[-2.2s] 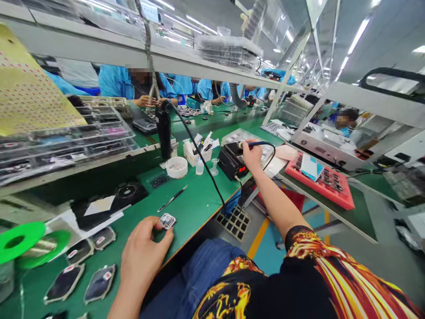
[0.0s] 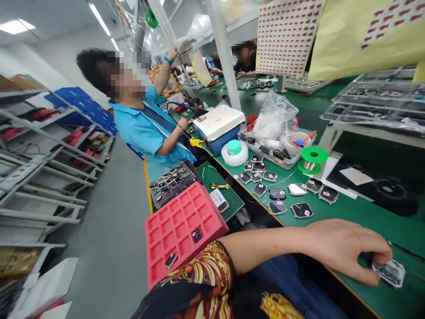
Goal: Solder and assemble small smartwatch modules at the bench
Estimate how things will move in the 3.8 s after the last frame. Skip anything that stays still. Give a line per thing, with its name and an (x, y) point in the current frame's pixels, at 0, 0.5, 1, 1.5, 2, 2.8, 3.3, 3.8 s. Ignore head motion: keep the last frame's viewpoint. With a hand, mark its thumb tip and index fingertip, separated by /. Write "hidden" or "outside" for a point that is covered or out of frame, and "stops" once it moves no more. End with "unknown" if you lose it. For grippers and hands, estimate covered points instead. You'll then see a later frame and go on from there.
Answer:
left hand: (383, 277)/(379, 276) (363, 266)/(372, 264) (368, 274)/(371, 268) stops

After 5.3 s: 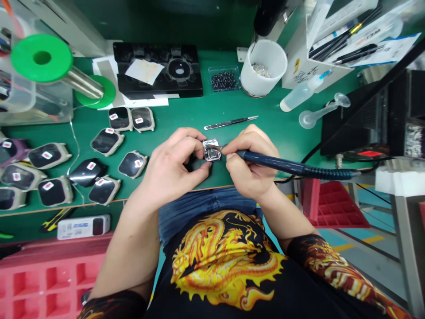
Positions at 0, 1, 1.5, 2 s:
open silver smartwatch module: (212, 151) (211, 149) (205, 149) (199, 146)
left hand: (205, 164)/(201, 161) (206, 163)/(197, 160) (194, 156)/(190, 155) (190, 154)/(191, 148)

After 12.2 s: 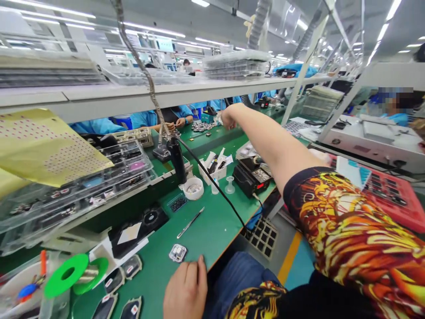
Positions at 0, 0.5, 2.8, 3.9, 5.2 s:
open silver smartwatch module: (177, 253) (177, 253) hidden (194, 252) (194, 256)
dark blue soldering iron: hidden hidden (223, 213) (198, 249) (197, 246)
black tweezers: (191, 222) (191, 222) hidden (141, 317) (163, 280)
left hand: (201, 264)/(201, 269) (202, 263)/(198, 280) (173, 226)/(178, 226) (149, 309)/(147, 309) (185, 262)/(184, 258)
right hand: (218, 128)/(227, 125) (263, 222)/(251, 220) (200, 222)/(194, 209) (196, 265)/(178, 248) (197, 257)/(181, 245)

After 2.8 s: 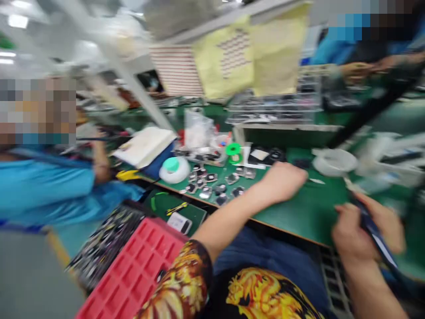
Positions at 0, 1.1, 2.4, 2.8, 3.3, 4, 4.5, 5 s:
dark blue soldering iron: (369, 223) (301, 213) (301, 211) (301, 211) (302, 214) (349, 236) (341, 238) (337, 237)
black tweezers: hidden (250, 200) (263, 199) (264, 202) (267, 205) stops
left hand: (298, 176)/(298, 180) (258, 203)/(257, 201) (284, 207)/(284, 204) (284, 209)/(286, 206) stops
right hand: (329, 198)/(334, 182) (288, 219)/(289, 193) (293, 216)/(291, 194) (294, 215)/(291, 195) (296, 215)/(291, 195) (321, 221)/(322, 215) (313, 220)/(310, 217) (311, 220)/(307, 216)

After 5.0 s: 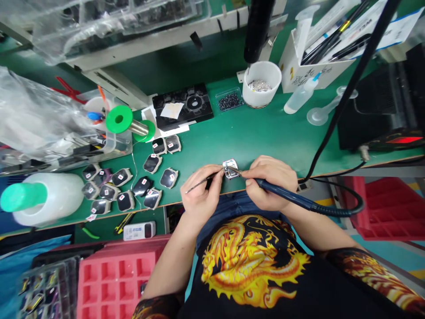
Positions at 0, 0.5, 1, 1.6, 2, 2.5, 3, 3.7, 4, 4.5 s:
open silver smartwatch module: (230, 168) (230, 168) (230, 168) (230, 168) (230, 168) (231, 168) (234, 166) (235, 171) (237, 171) (239, 172)
dark blue soldering iron: (272, 188) (272, 188) (275, 185) (274, 186) (279, 183) (259, 167) (259, 169) (263, 168) (264, 170) (264, 176)
black tweezers: (205, 181) (199, 180) (207, 185) (208, 184) (200, 181) (199, 182) (194, 182) (196, 181) (200, 181) (206, 182)
right hand: (247, 179)/(241, 179) (247, 179)/(242, 181) (250, 177)/(246, 179) (248, 178)/(245, 179) (253, 176)/(250, 175) (243, 168)/(236, 151) (245, 163)/(240, 145) (250, 165)/(247, 147) (250, 171)/(247, 150) (251, 178)/(247, 156)

